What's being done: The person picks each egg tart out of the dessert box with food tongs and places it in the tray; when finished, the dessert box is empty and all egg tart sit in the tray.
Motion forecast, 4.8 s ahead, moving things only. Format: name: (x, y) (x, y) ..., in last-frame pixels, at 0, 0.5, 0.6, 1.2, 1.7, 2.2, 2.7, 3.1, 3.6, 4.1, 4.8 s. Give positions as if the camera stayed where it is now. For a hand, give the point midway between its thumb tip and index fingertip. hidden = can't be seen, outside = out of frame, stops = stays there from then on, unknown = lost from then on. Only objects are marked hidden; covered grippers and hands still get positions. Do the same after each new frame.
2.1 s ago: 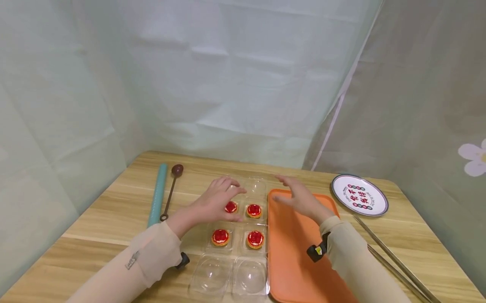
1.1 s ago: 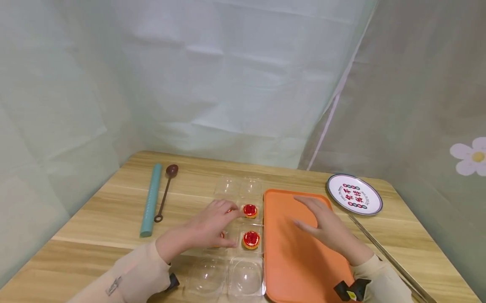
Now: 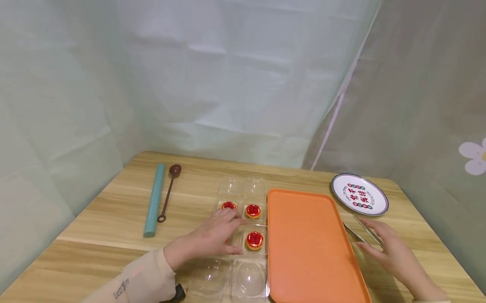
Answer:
metal food tongs: (389, 258) (389, 258) (389, 258) (390, 261) (389, 261) (396, 255) (396, 243) (381, 238) (357, 240) (334, 240) (311, 242)
right hand: (351, 233) (363, 240) (365, 242) (373, 252) (376, 255) (381, 253) (383, 243) (372, 240) (342, 241) (320, 243) (299, 244)

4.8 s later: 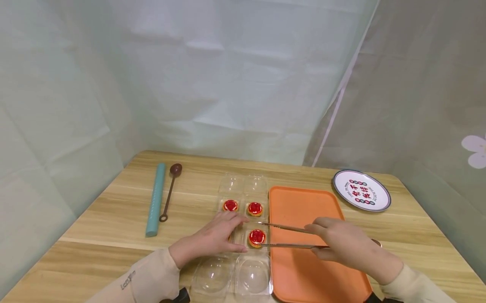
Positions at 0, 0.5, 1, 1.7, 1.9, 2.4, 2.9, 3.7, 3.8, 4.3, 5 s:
metal food tongs: (314, 239) (309, 237) (307, 237) (314, 234) (318, 232) (334, 228) (348, 234) (370, 259) (372, 261) (375, 264) (370, 255)
red-topped egg tart: (257, 238) (257, 238) (257, 238) (261, 231) (264, 228) (275, 222) (289, 226) (308, 247) (309, 248) stops
right hand: (301, 241) (295, 239) (293, 239) (298, 235) (302, 233) (316, 229) (329, 235) (350, 262) (351, 263) (354, 265) (349, 256)

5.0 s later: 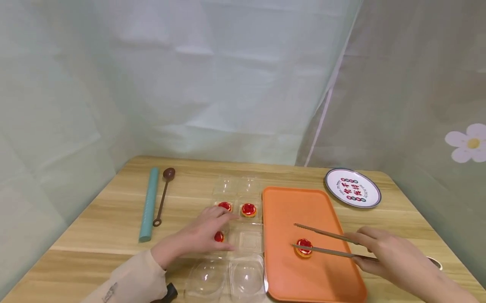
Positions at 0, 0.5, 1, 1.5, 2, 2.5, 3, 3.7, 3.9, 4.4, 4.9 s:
metal food tongs: (359, 249) (338, 235) (314, 230) (291, 233) (277, 234) (265, 235) (264, 235) (262, 234) (262, 234) (271, 230) (286, 229)
red-topped egg tart: (217, 237) (217, 237) (217, 237) (217, 237) (217, 237) (217, 237) (217, 237) (216, 238) (217, 238) (221, 232) (233, 227)
left hand: (228, 233) (209, 235) (203, 236) stops
right hand: (339, 251) (317, 235) (298, 233) (276, 235) (264, 237) (252, 237) (249, 237) (249, 238) (248, 238) (253, 234) (269, 232)

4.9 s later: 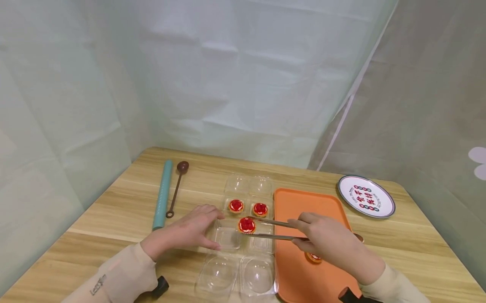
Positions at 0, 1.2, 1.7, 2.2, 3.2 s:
metal food tongs: (301, 232) (351, 254) (354, 264) (357, 264) (333, 225)
red-topped egg tart: (246, 226) (292, 238) (294, 249) stops
left hand: (214, 233) (215, 234) (214, 233) (216, 232) (236, 207)
right hand: (283, 234) (333, 256) (334, 266) (339, 266) (316, 227)

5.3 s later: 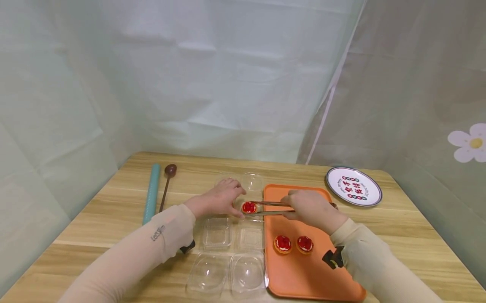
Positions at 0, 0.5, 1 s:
metal food tongs: (291, 209) (295, 208) (307, 209)
red-topped egg tart: (249, 207) (251, 205) (260, 202)
right hand: (277, 215) (279, 213) (290, 212)

